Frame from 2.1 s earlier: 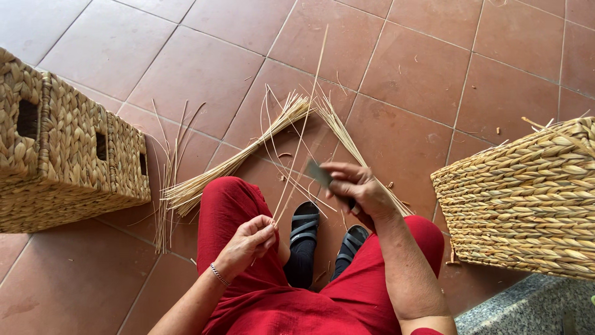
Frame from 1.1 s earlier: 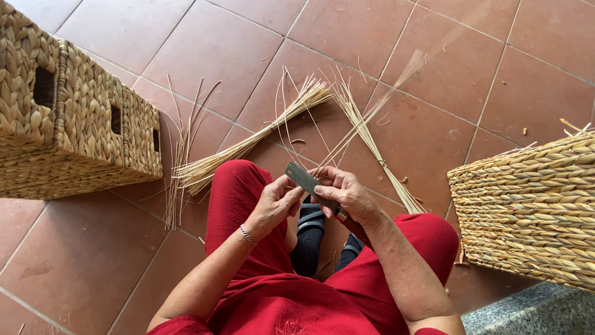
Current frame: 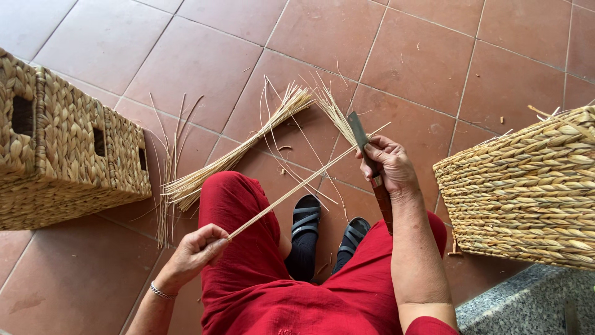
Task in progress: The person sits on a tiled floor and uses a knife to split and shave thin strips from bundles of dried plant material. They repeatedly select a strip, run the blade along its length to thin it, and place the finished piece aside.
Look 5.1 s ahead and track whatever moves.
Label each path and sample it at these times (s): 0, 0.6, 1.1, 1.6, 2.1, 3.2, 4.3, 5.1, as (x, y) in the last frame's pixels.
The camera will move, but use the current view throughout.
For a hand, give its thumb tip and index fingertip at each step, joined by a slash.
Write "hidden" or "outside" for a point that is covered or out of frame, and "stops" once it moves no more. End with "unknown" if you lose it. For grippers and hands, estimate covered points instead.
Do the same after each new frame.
knife with wooden handle: (374, 175) (334, 189) (330, 197) (328, 198) (361, 173) (401, 186) (455, 256) (439, 220)
small tied bundle of pale strips: (351, 138) (351, 138) (351, 138) (351, 138) (351, 138) (351, 138) (363, 155) (389, 130)
thin pale split strip: (309, 180) (290, 116) (354, 112) (347, 123) (329, 144) (166, 177) hidden hidden
left hand: (226, 241)/(229, 240) (259, 195)/(265, 196) (283, 202)/(287, 203) (280, 212)/(282, 213) (251, 229)/(254, 231) (165, 221)/(152, 222) (370, 166)/(359, 172) (390, 160)/(394, 154)
right hand: (369, 144)/(364, 143) (328, 168)/(320, 153) (316, 174)/(307, 163) (315, 174)/(313, 170) (354, 142)/(348, 132) (398, 153)/(391, 149) (480, 231)/(471, 227) (437, 192)/(444, 187)

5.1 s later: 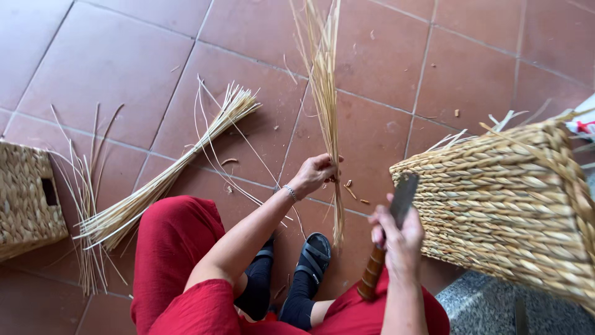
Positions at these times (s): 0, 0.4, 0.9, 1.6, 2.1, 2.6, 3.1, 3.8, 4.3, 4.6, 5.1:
knife with wooden handle: (386, 237) (344, 212) (338, 184) (339, 181) (334, 179) (339, 184) (365, 197) (339, 199) (241, 236) (243, 250) (263, 242)
small tied bundle of pale strips: (331, 140) (314, 151) (285, 132) (285, 147) (284, 147) (295, 158) (324, 176) (343, 194) stops
thin pale split strip: hidden hidden hidden (206, 98) (210, 111) (212, 116) (151, 110) (146, 67) (262, 162) (249, 159) (256, 177)
left hand: (338, 167)/(343, 160) (318, 167)/(318, 159) (210, 78)/(212, 72) (99, 8)/(104, 3) (94, 40)/(72, 12) (115, 61)/(135, 71) outside/(11, 73) outside (166, 235)/(178, 222) (191, 249)/(196, 230) (177, 273)/(182, 272)
right hand: (383, 208)/(390, 199) (323, 190)/(327, 185) (318, 175)/(321, 171) (321, 178)/(323, 174) (320, 174)/(322, 172) (328, 181)/(330, 178) (356, 194)/(359, 192) (340, 170)/(337, 166) (225, 208)/(214, 190) (224, 229)/(212, 213) (251, 216)/(234, 197)

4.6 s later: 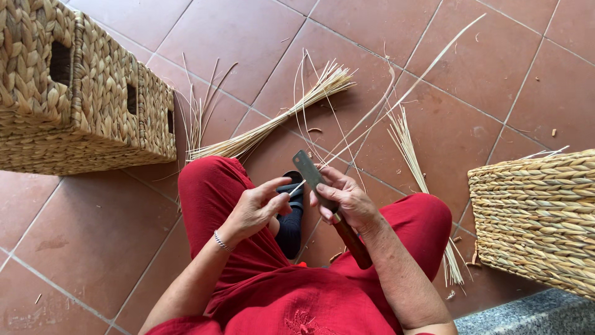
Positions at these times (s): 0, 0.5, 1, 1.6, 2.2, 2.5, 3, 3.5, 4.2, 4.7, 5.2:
knife with wooden handle: (332, 208) (350, 206) (390, 196) (434, 199) (454, 223) (474, 259) (479, 279) (470, 285) outside outside (475, 280)
small tied bundle of pale strips: (422, 186) (422, 186) (422, 186) (422, 186) (422, 186) (422, 186) (422, 186) (422, 186) (422, 186) (510, 155) (484, 130)
thin pale split strip: (377, 121) (376, 140) (344, 170) (247, 151) (291, 110) (304, 142) (304, 125) (304, 125) (304, 125) (304, 125) hidden
thin wavy pale strip: (341, 130) (341, 130) (341, 130) (341, 130) (341, 130) (341, 130) (341, 130) (357, 136) (402, 144) (435, 151) hidden
left hand: (285, 196)/(290, 182) (268, 214)/(271, 214) (195, 233)/(201, 231) (94, 205)/(101, 206) (304, 145)/(302, 147) (325, 181)/(322, 182) (334, 178)/(329, 181) (354, 177)/(348, 178) (343, 173)/(342, 170) (402, 200)/(403, 198) (356, 124)/(359, 123)
right hand: (320, 185)/(310, 169) (346, 180)/(332, 160) (396, 164)/(385, 143) (461, 161)/(456, 143) (481, 194)/(479, 179) (502, 239)/(500, 222) (505, 262)/(506, 245) (496, 266)/(496, 248) outside outside/(554, 326) (506, 268)/(501, 249)

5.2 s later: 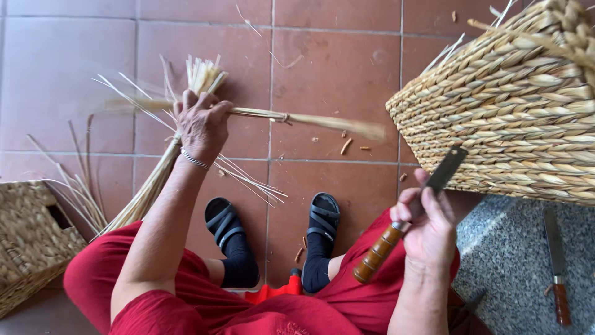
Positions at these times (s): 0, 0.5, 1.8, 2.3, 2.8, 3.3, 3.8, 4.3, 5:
knife with wooden handle: (409, 216) (343, 153) (292, 160) (285, 163) (292, 161) (303, 159) (326, 148) (341, 151) (333, 145)
small tied bundle of pale strips: (251, 113) (254, 153) (143, 177) (170, 152) (174, 150) (194, 152) (239, 133) (263, 138) (228, 146)
thin wavy pale strip: hidden hidden hidden hidden hidden hidden (260, 60) (285, 70) (252, 84)
long thin pale strip: hidden hidden hidden hidden hidden (203, 96) (187, 113) (183, 105) (141, 98)
left hand: (233, 112)/(235, 110) (253, 163)/(259, 162) (199, 133)/(202, 130) (201, 122)/(198, 110) (135, 80)/(144, 78) (161, 73)/(170, 71) (73, 82)/(95, 80) (53, 100)/(67, 97) (77, 92)/(80, 70)
right hand: (431, 190)/(421, 173) (337, 126)/(341, 104) (265, 151)/(265, 141) (256, 159)/(260, 155) (263, 154)/(267, 152) (275, 151)/(280, 149) (300, 136)/(306, 135) (315, 140)/(321, 134) (307, 145)/(312, 137)

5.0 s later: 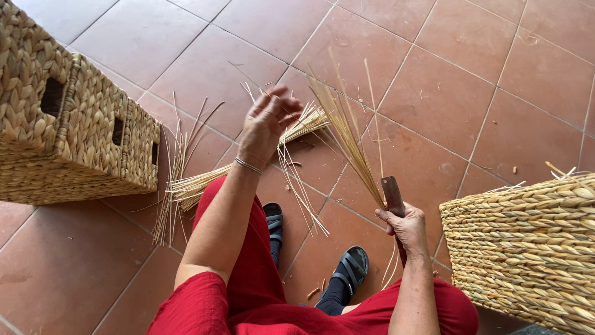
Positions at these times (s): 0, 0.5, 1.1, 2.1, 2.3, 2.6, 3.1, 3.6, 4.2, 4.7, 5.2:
knife with wooden handle: (398, 221) (413, 215) (380, 224) (372, 223) (407, 223) (369, 232) (441, 232) (343, 232) (337, 235) (352, 230) (369, 227)
small tied bundle of pale strips: (366, 177) (390, 179) (382, 183) stops
thin wavy pale strip: (379, 149) (409, 155) hidden hidden hidden hidden hidden hidden hidden hidden hidden
long thin pale strip: (302, 121) (206, 91) (255, 140) (270, 160) (264, 164) (279, 166) (365, 182) (408, 162) (417, 164) (395, 174) (381, 188)
left hand: (274, 99)/(282, 89) (195, 84)/(202, 77) (308, 133)/(315, 124) (335, 192)/(334, 193) (334, 186)/(332, 185) (347, 186)/(347, 181) (281, 174)/(282, 172) (322, 199)/(327, 198) (313, 210)/(318, 207) (297, 221)/(301, 219) (266, 233)/(270, 230)
right hand: (377, 211)/(382, 207) (395, 208)/(402, 209) (377, 198)/(378, 198) (387, 196)/(391, 181) (427, 192)/(420, 182) (383, 200)/(373, 182) (467, 203)/(463, 189) (339, 207)/(334, 192) (331, 212)/(327, 203) (349, 206)/(346, 199) (371, 201)/(368, 191)

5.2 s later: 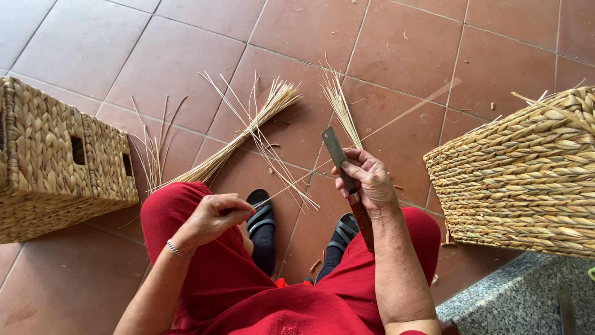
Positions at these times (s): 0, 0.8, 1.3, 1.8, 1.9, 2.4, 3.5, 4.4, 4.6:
knife with wooden handle: (350, 189) (368, 186) (398, 180) (300, 198) (292, 197) (281, 168) (332, 132) (297, 192) (306, 187)
long thin pale strip: (353, 147) (314, 173) (222, 187) (317, 165) (312, 154) (291, 102) (277, 132) (315, 111) (323, 115)
left hand: (249, 216)/(253, 213) (200, 241)/(204, 237) (154, 238)/(162, 231) (265, 187)/(270, 183) (268, 182)/(273, 177) (254, 166)/(253, 156) (205, 209)/(206, 206) (253, 204)/(254, 201) (247, 215)/(248, 213)
right hand: (346, 162)/(343, 153) (368, 157)/(365, 147) (407, 150)/(408, 140) (290, 179)/(280, 163) (278, 179)/(268, 168) (275, 160)/(268, 152) (329, 111)/(322, 102) (283, 173)/(280, 166) (296, 164)/(293, 157)

